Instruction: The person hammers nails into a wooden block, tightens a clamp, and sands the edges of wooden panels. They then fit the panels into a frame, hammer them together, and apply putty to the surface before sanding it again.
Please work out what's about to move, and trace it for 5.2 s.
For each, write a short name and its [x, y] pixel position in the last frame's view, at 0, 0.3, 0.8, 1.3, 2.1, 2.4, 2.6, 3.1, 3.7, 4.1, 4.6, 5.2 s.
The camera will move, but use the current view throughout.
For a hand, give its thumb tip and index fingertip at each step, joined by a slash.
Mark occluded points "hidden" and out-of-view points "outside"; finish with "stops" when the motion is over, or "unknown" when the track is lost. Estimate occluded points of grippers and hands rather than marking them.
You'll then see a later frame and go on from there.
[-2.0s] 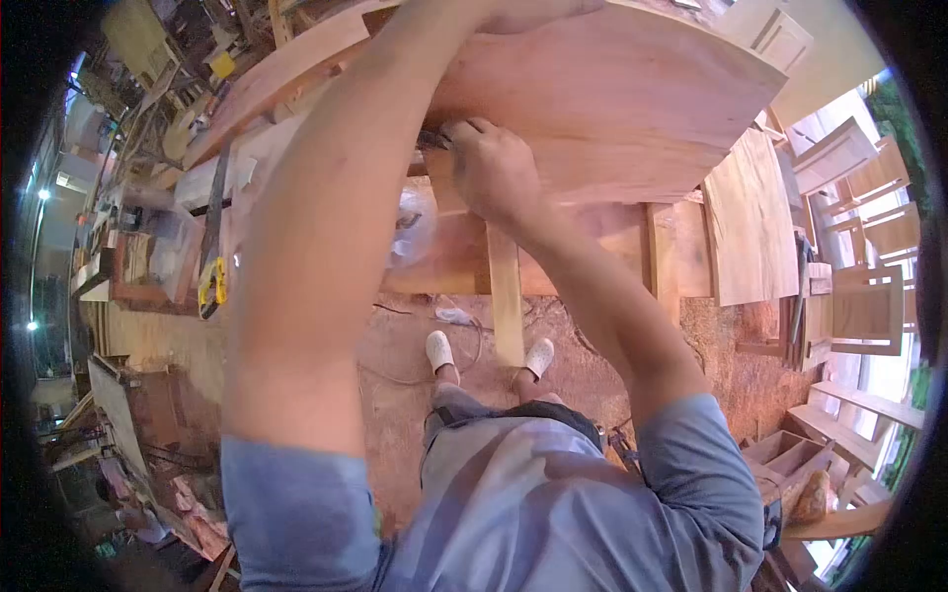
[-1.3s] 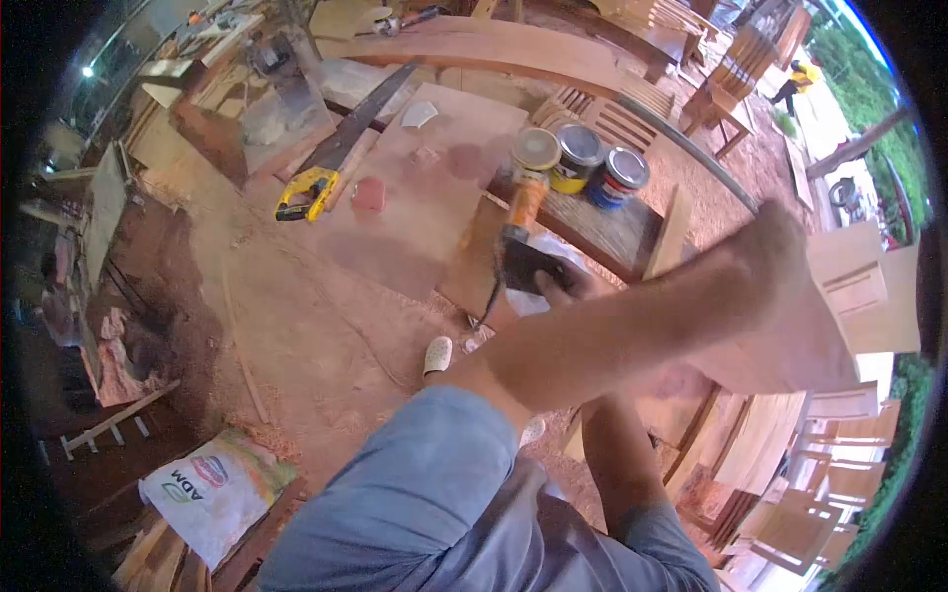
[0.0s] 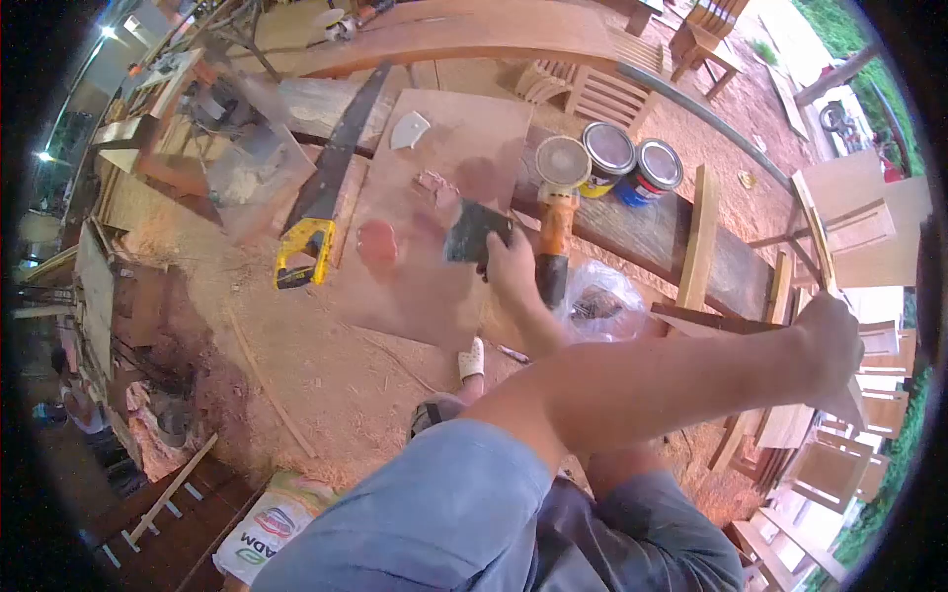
wooden seat panel with two battens: [827, 289] [838, 360] [811, 411] [702, 448] [739, 437] [772, 465] [772, 496] [757, 534] [791, 474] [796, 459] stops
black putty scraper: [477, 234] [493, 264] [495, 268] [495, 268] [495, 268] [495, 268] hidden hidden hidden hidden hidden hidden
left hand: [826, 392]/[824, 367] [836, 398]/[823, 331] [823, 315]/[799, 300] [564, 475]/[572, 453] [643, 392]/[629, 375] [739, 412]/[727, 413] [775, 458]/[761, 468] [782, 495]/[772, 493] [800, 436]/[791, 426] [804, 418]/[797, 411] [808, 413]/[805, 403] [763, 488]/[757, 486]
right hand: [486, 230]/[491, 225] [522, 302]/[519, 301] [767, 467]/[752, 446] [737, 487]/[725, 477] [729, 496]/[715, 496] [738, 524]/[729, 520] [723, 541]/[716, 537] [704, 572]/[695, 570] [760, 515]/[750, 515] [769, 495]/[761, 494] [763, 497]/[755, 495] [713, 536]/[712, 538]

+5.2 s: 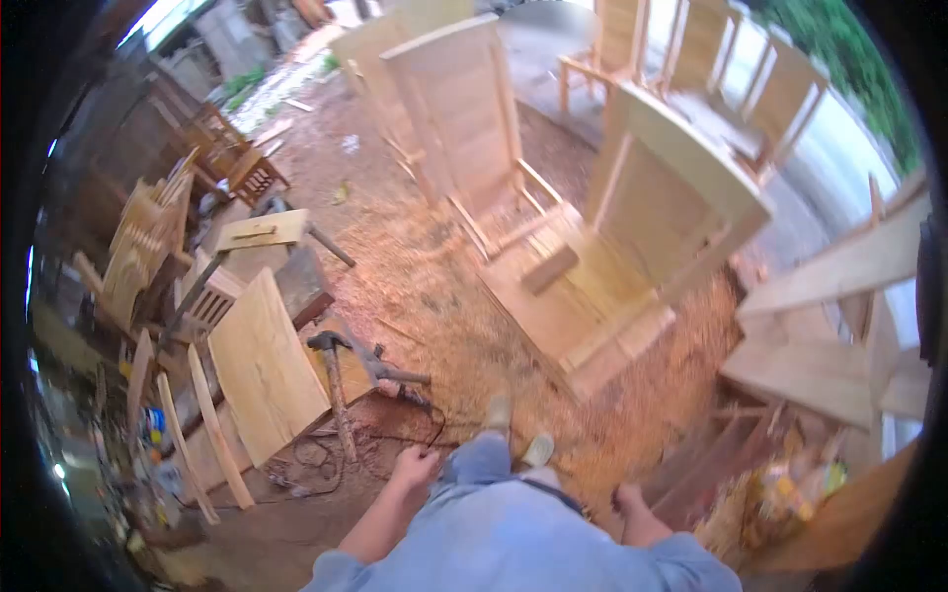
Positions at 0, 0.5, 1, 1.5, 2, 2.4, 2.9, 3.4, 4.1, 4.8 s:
smooth light wooden board: [247, 382] [247, 382] [247, 382] [247, 382] [247, 382] [247, 382] [252, 385] [213, 390] [159, 341] [182, 385]
streaky light wooden board: [289, 351] [289, 351] [289, 351] [289, 351] [289, 351] [289, 351] [288, 350] [257, 382] [218, 384] [270, 365]
left hand: [438, 453]/[430, 458] [387, 529]/[383, 527] [364, 541]/[369, 542] [266, 502]/[278, 496] [256, 484]/[265, 482] [238, 466]/[245, 466] [272, 443]/[280, 448] [217, 452]/[221, 453] [115, 368]/[129, 368] [176, 428]/[177, 413]
right hand: [611, 484]/[610, 490] [580, 409]/[579, 398] [513, 437]/[519, 421] [328, 405]/[331, 400] [292, 445]/[297, 440] [291, 479]/[299, 468] [297, 410]/[317, 388] [275, 437]/[296, 419] [239, 413]/[249, 432] [277, 411]/[294, 414]

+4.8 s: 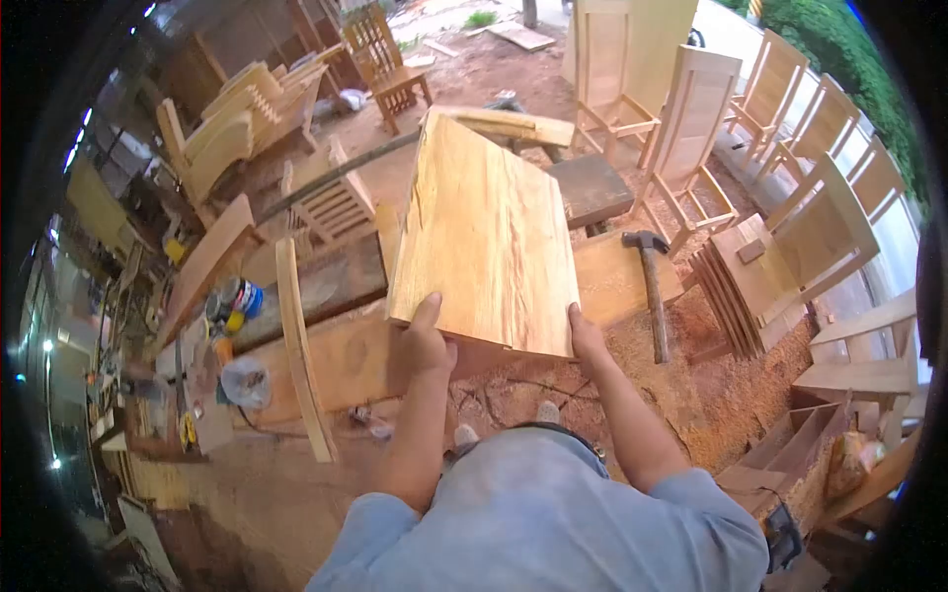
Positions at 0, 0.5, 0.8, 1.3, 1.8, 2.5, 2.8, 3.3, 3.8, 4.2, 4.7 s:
smooth light wooden board: [449, 229] [386, 267] [382, 277] [336, 304] [366, 289] [354, 285] [355, 285] [357, 284] [344, 278] stops
streaky light wooden board: [533, 255] [544, 286] [560, 274] [557, 299] [570, 299] [537, 305] [537, 305] [537, 305] [537, 305] [534, 305] [467, 365]
narrow curved wooden slat: [298, 352] [298, 352] [298, 352] [298, 352] [298, 352] [298, 352] [298, 352] [298, 352] [298, 352] [296, 374] [329, 348]
wide curved wooden slat: [412, 314] [412, 314] [412, 314] [412, 314] [412, 314] [412, 326] [426, 325] stops
left hand: [430, 289]/[420, 269] [336, 320]/[341, 291] [328, 336]/[331, 308] [259, 334]/[268, 324] [275, 287]/[275, 291] [342, 306]/[347, 302] [339, 307]/[343, 301] [341, 307]/[354, 308] [303, 425]/[309, 433] [330, 436]/[333, 438] [297, 424]/[307, 433]
right hand: [570, 302]/[562, 315] [589, 327]/[577, 342] [600, 332]/[585, 340] [580, 367]/[573, 381] [584, 375]/[588, 393] [426, 403]/[455, 373] [443, 403]/[466, 375] [441, 400]/[470, 373] [598, 358]/[610, 357] [570, 343]/[569, 342] [503, 404]/[515, 391]

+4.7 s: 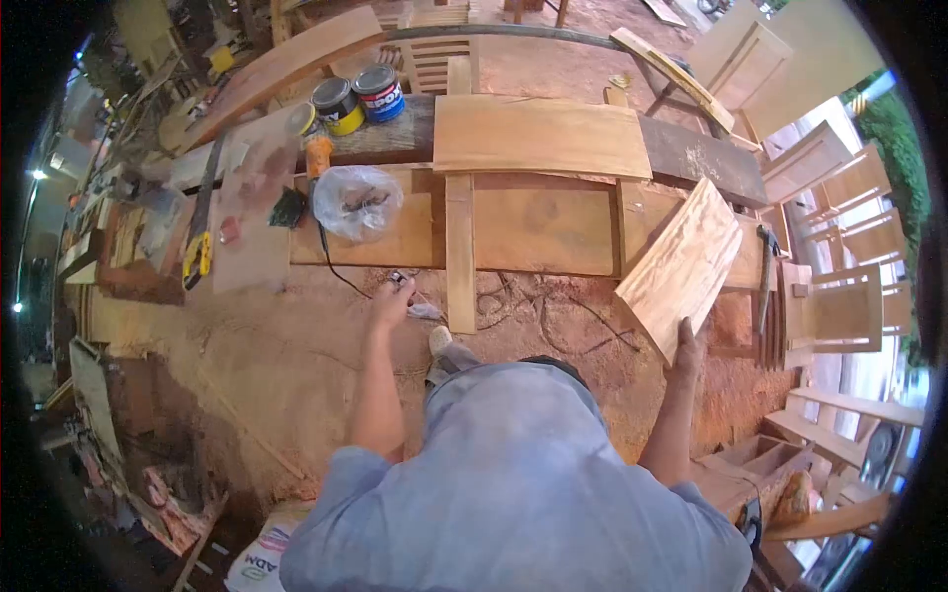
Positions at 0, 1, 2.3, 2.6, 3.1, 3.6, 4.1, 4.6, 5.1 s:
black putty scraper: [287, 209] [287, 209] [288, 204] [274, 203] [265, 171] [260, 181] [259, 181] [335, 221] [511, 372]
streaky light wooden board: [681, 269] [560, 238] [542, 265] stops
left hand: [410, 275]/[412, 289] [544, 260]/[554, 249] [299, 218]/[287, 219] [290, 216]/[283, 210] [272, 237]/[265, 226] [267, 238]/[261, 224] [270, 237]/[266, 222] [272, 226]/[277, 225] [445, 290]/[445, 290]
right hand: [690, 315]/[686, 308] [707, 290]/[679, 275] [416, 244]/[416, 236] [285, 213]/[291, 222] [265, 175]/[267, 170] [266, 177]/[267, 176] [264, 178]/[270, 179] [339, 228]/[342, 215] [520, 378]/[533, 355]

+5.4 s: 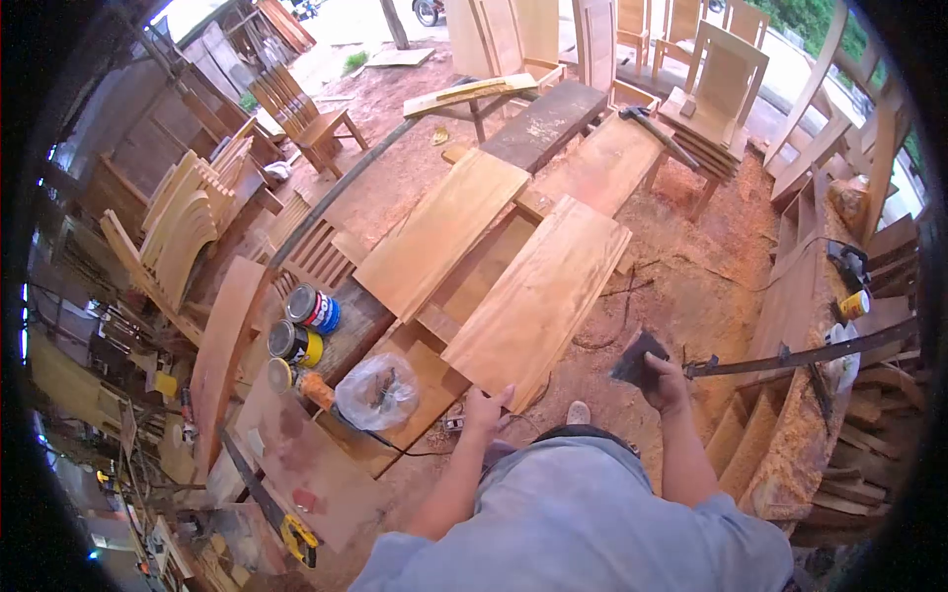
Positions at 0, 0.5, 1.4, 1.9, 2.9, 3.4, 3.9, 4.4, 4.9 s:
black putty scraper: [638, 361] [639, 348] [645, 350] [672, 302] [665, 292] [645, 286] [663, 265] [654, 272] [652, 256]
streaky light wooden board: [539, 300] [552, 317] [560, 318] [570, 317] stops
left hand: [509, 385]/[499, 379] [506, 405]/[502, 393] [503, 310]/[491, 309] [524, 303]/[509, 317] [523, 276]/[508, 296] [522, 276]/[512, 296] stops
right hand: [646, 353]/[636, 335] [647, 344]/[642, 329] [653, 327]/[637, 321] [675, 305]/[673, 292] [662, 301]/[663, 284] [643, 306]/[647, 277] [668, 277]/[659, 258] [662, 282]/[649, 274] [664, 269]/[652, 259]

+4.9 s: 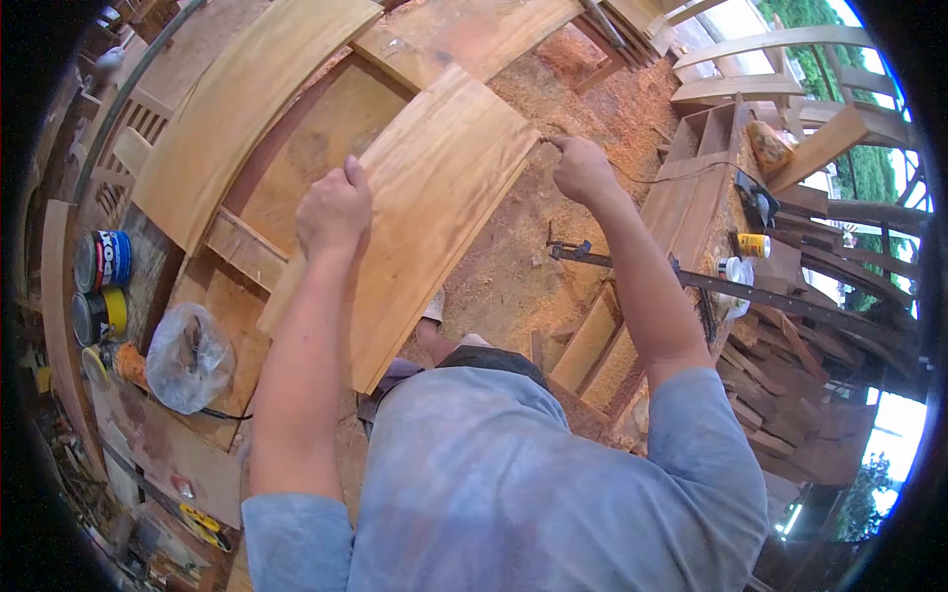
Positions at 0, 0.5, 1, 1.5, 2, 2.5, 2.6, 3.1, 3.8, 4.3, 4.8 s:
black putty scraper: [551, 141] [544, 143] [549, 163] [532, 185] [548, 141] [529, 166] [521, 178] [532, 183] [527, 196] [543, 150] [507, 199]
right hand: [566, 162]/[548, 144] [554, 161]/[539, 152] [547, 179]/[550, 148] [535, 203]/[533, 174] [555, 155]/[546, 149] [527, 176]/[516, 166] [519, 193]/[510, 180] [525, 200]/[530, 170] [543, 218]/[537, 188] [548, 162]/[541, 154] [508, 214]/[495, 207]

